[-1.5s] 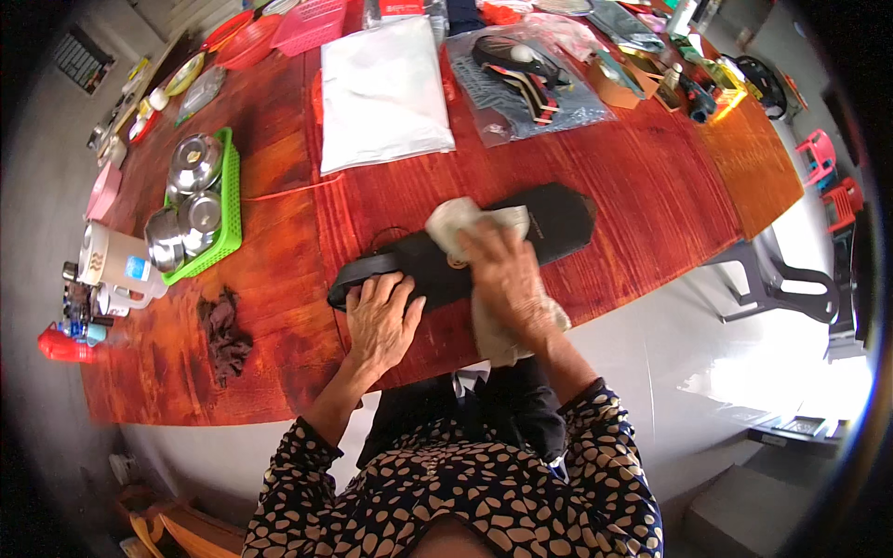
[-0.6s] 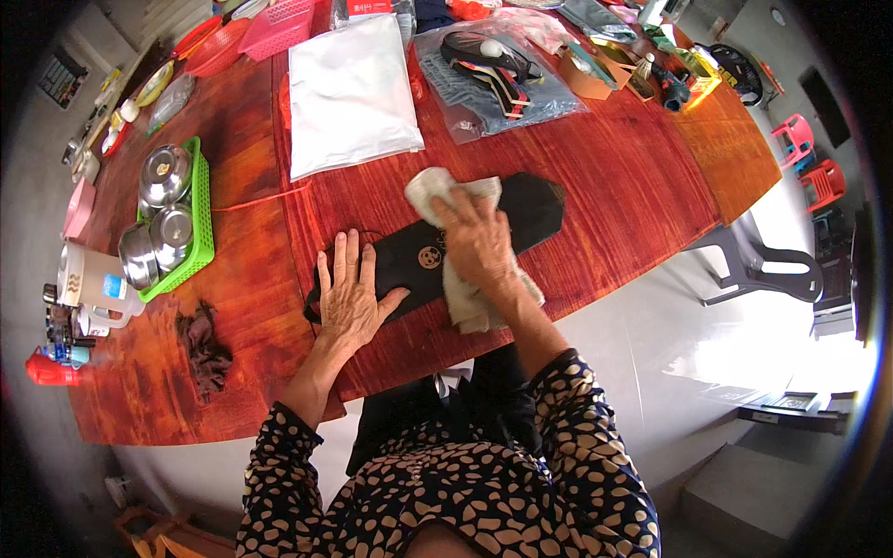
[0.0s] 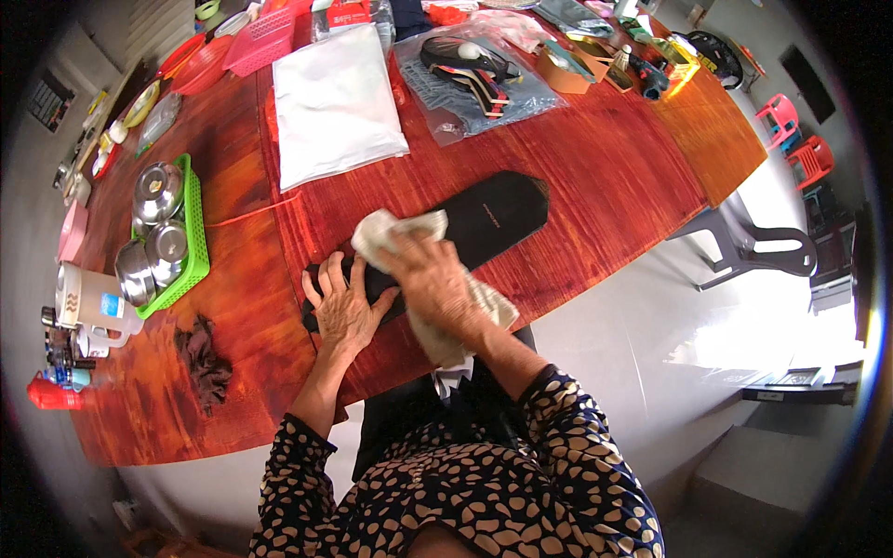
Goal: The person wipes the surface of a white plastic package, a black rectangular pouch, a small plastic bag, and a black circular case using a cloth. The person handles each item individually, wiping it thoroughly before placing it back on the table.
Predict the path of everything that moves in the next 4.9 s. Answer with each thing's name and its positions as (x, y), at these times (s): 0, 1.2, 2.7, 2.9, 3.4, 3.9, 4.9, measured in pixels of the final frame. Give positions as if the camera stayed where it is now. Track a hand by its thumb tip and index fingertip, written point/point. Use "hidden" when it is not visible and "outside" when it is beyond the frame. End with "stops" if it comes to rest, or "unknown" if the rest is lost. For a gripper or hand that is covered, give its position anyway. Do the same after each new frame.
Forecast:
off-white cloth: (430, 286) (440, 280) (529, 248) (543, 259) (524, 205) (436, 283) (437, 315)
long black pouch with logo: (430, 251) (438, 252) (434, 289) (444, 300) (428, 247) (439, 271) (438, 273)
thin red string: (251, 213) (251, 213) (251, 213) (251, 213) (284, 307) (317, 314) (312, 337)
left hand: (392, 291)/(359, 254) (367, 316)/(342, 271) (427, 383)/(395, 333) (406, 384)/(403, 352) (367, 317)/(371, 311) (377, 328)/(376, 333) (380, 325)/(378, 331)
right hand: (409, 271)/(388, 241) (415, 266)/(399, 238) (539, 214)/(547, 177) (549, 223)/(559, 192) (525, 215)/(526, 176) (414, 282)/(393, 258) (414, 312)/(385, 294)

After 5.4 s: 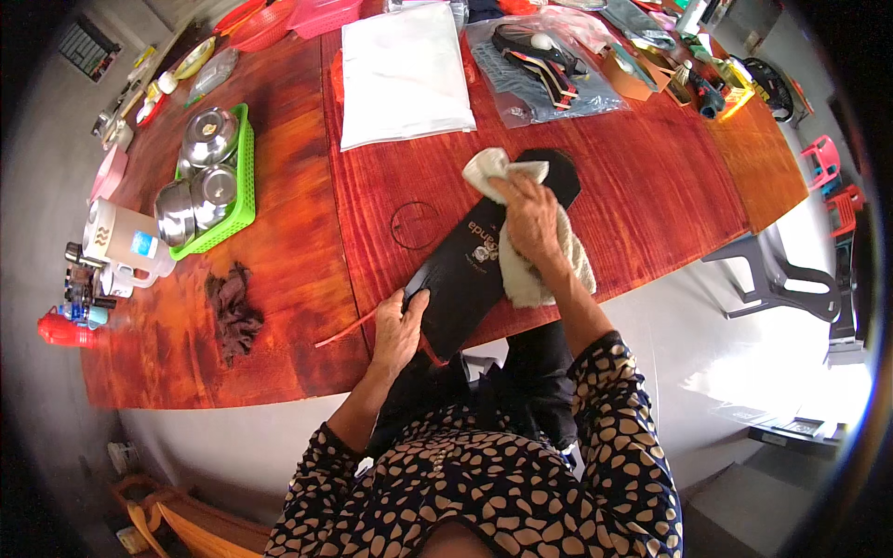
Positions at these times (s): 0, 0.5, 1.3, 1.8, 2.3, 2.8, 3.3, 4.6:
off-white cloth: (533, 234) (469, 331) (494, 267) (538, 297) (562, 256) (562, 256) (562, 256) (441, 282)
long black pouch with logo: (488, 251) (489, 268) (460, 238) (461, 235) (465, 231) (462, 231) (467, 222) (447, 235)
thin red string: (352, 328) (342, 291) (341, 301) (328, 319) (335, 331) (531, 351) (659, 323) (659, 323)
left hand: (427, 291)/(421, 300) (388, 269)/(413, 277) (398, 267)/(402, 267) (394, 264)/(402, 260) (396, 264)/(414, 261) (396, 261)/(404, 261) (405, 269)/(388, 253) (395, 277)/(403, 274)
right hand: (512, 202)/(494, 178) (447, 323)/(418, 310) (460, 241)/(439, 234) (530, 289)/(507, 288) (449, 350)/(453, 317) (593, 366)/(597, 367) (701, 285)/(722, 281) (435, 287)/(415, 267)

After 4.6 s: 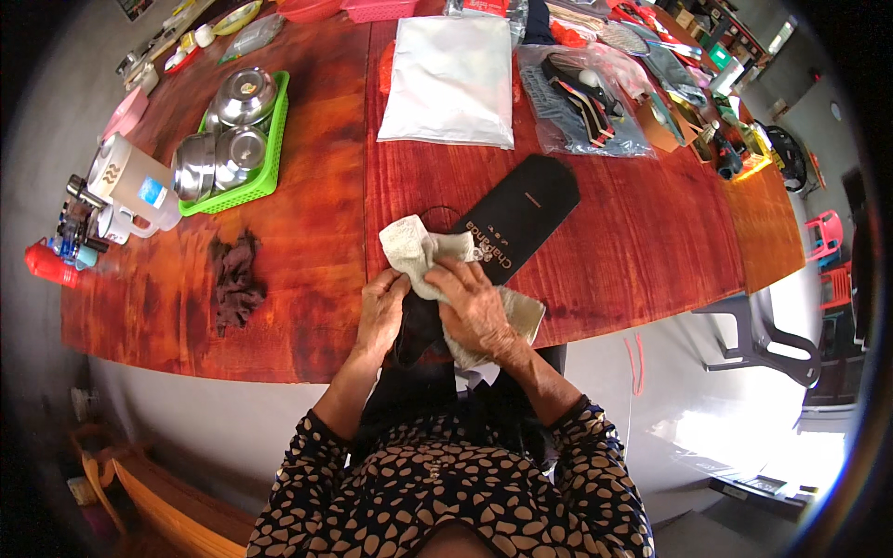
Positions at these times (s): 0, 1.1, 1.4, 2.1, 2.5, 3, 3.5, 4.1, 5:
off-white cloth: (458, 290) (579, 230) stops
long black pouch with logo: (483, 247) (336, 108) (343, 106) (341, 97) (322, 143) stops
white plastic package: (449, 84) (449, 84) (449, 84) (449, 84) (449, 84) (449, 84) (453, 89) (382, 64) (377, 80)
left hand: (411, 277)/(418, 276) (307, 184)/(300, 174) (318, 155)/(312, 151) (314, 133)/(296, 127) (357, 114)/(350, 88) (469, 125)/(444, 90) (428, 111)/(405, 106) (336, 59)/(320, 55) (387, 102)/(380, 70)
right hand: (449, 294)/(435, 272) (583, 231)/(585, 199) (583, 236)/(586, 202) (576, 238)/(581, 206) stops

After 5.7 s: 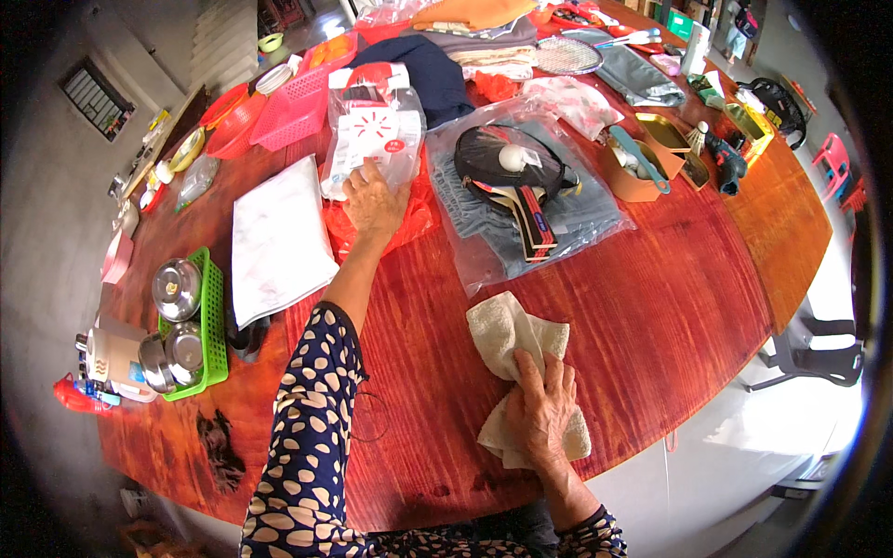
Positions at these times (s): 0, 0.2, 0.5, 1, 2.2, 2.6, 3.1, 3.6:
off-white cloth: (529, 377) (525, 375) (526, 375) (531, 378) (484, 432) (549, 402) (559, 435) (559, 435)
clear plastic bag with red and white label: (371, 128) (367, 132) (357, 121) (323, 237) (404, 421) (410, 431) (399, 439) (394, 491)
left hand: (404, 191)/(364, 162) (401, 196)/(359, 160) (374, 175)/(333, 150) (312, 330)/(331, 282) (412, 463)/(413, 428) (408, 473)/(412, 428) (388, 469)/(387, 434) (370, 468)/(356, 457)
right hand: (522, 389)/(521, 353) (526, 391)/(520, 355) (527, 392)/(521, 355) (541, 382)/(541, 344) (483, 407)/(478, 382) (557, 381)/(573, 355) (473, 427)/(491, 363) (472, 444)/(472, 429)

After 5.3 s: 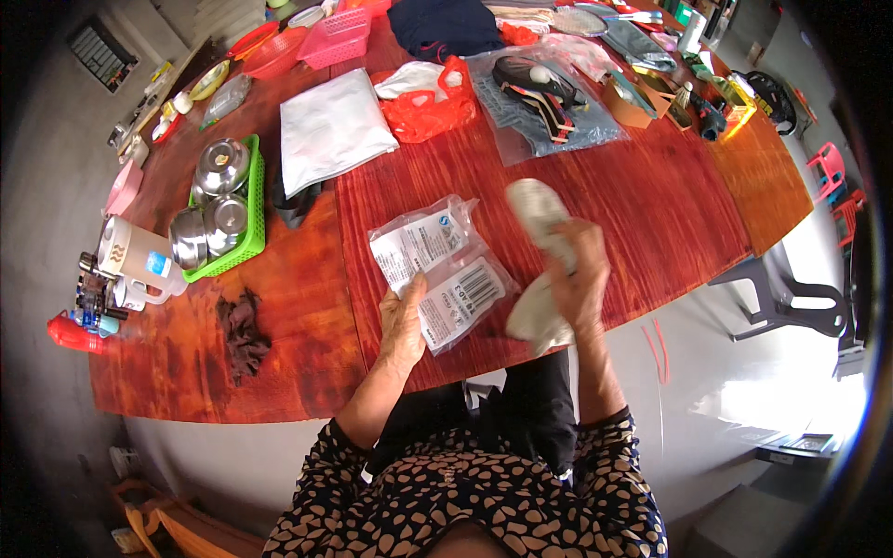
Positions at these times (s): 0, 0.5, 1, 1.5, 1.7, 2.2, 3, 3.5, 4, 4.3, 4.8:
off-white cloth: (547, 265) (477, 283) (515, 289) (530, 290) (533, 293) (497, 322) (478, 369) (460, 301) (468, 290) (480, 356) (477, 301)
clear plastic bag with red and white label: (441, 273) (438, 266) (455, 287) (456, 288) (456, 289) (450, 277) (455, 270) (445, 261) (425, 268) (447, 270) (439, 261)
left hand: (420, 276)/(426, 268) (434, 286)/(446, 272) (438, 282)/(448, 275) (433, 284)/(444, 278) (432, 284)/(443, 279) (433, 281)/(441, 269) (422, 281)/(441, 273) (430, 292)/(435, 277) (425, 284)/(439, 271) (404, 286)/(436, 276) (405, 285)/(428, 275)
right hand: (550, 255)/(546, 232) (460, 251)/(453, 230) (502, 245)/(493, 233) (514, 266)/(499, 237) (511, 269)/(494, 243) (500, 315)/(474, 286) (460, 366)/(433, 343) (422, 286)/(408, 264) (446, 283)/(437, 258) (448, 351)/(433, 332) (433, 312)/(428, 290)

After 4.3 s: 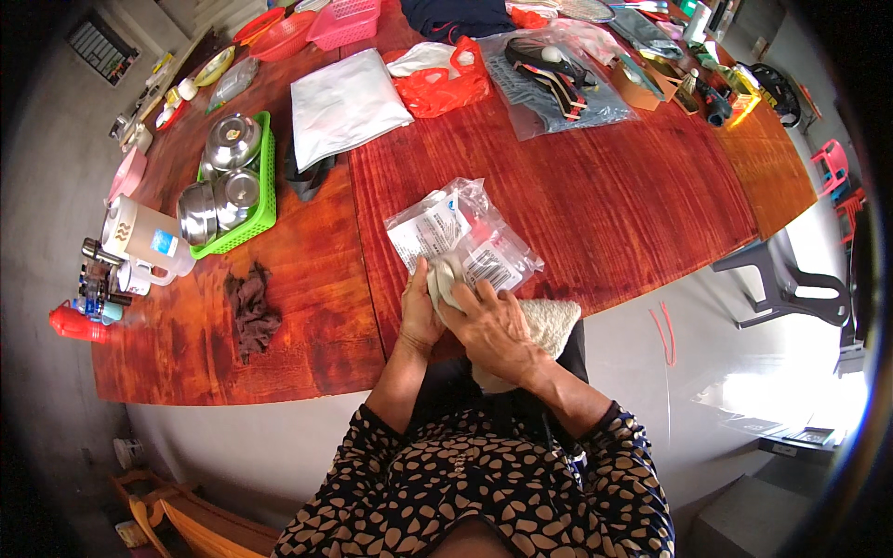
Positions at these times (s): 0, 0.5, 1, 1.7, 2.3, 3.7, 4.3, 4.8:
off-white cloth: (500, 324) (494, 269) (531, 270) (590, 291) (597, 295) (451, 340) (505, 345) (556, 286)
clear plastic bag with red and white label: (463, 243) (456, 234) (455, 250) (462, 253) (455, 242) (429, 277) (412, 272) (453, 256)
left hand: (420, 258)/(452, 249) (422, 257)/(444, 248) (426, 253)/(450, 242) (428, 251)/(444, 246) (431, 241)/(459, 230) (421, 266)/(466, 259) (392, 244)/(419, 242) (410, 234)/(399, 242)
right hand: (466, 321)/(451, 301) (451, 282)/(447, 260) (537, 265)/(505, 228) (582, 280)/(560, 250) (592, 281)/(590, 240) (458, 362)/(419, 349) (505, 329)/(486, 295) (548, 273)/(557, 238)

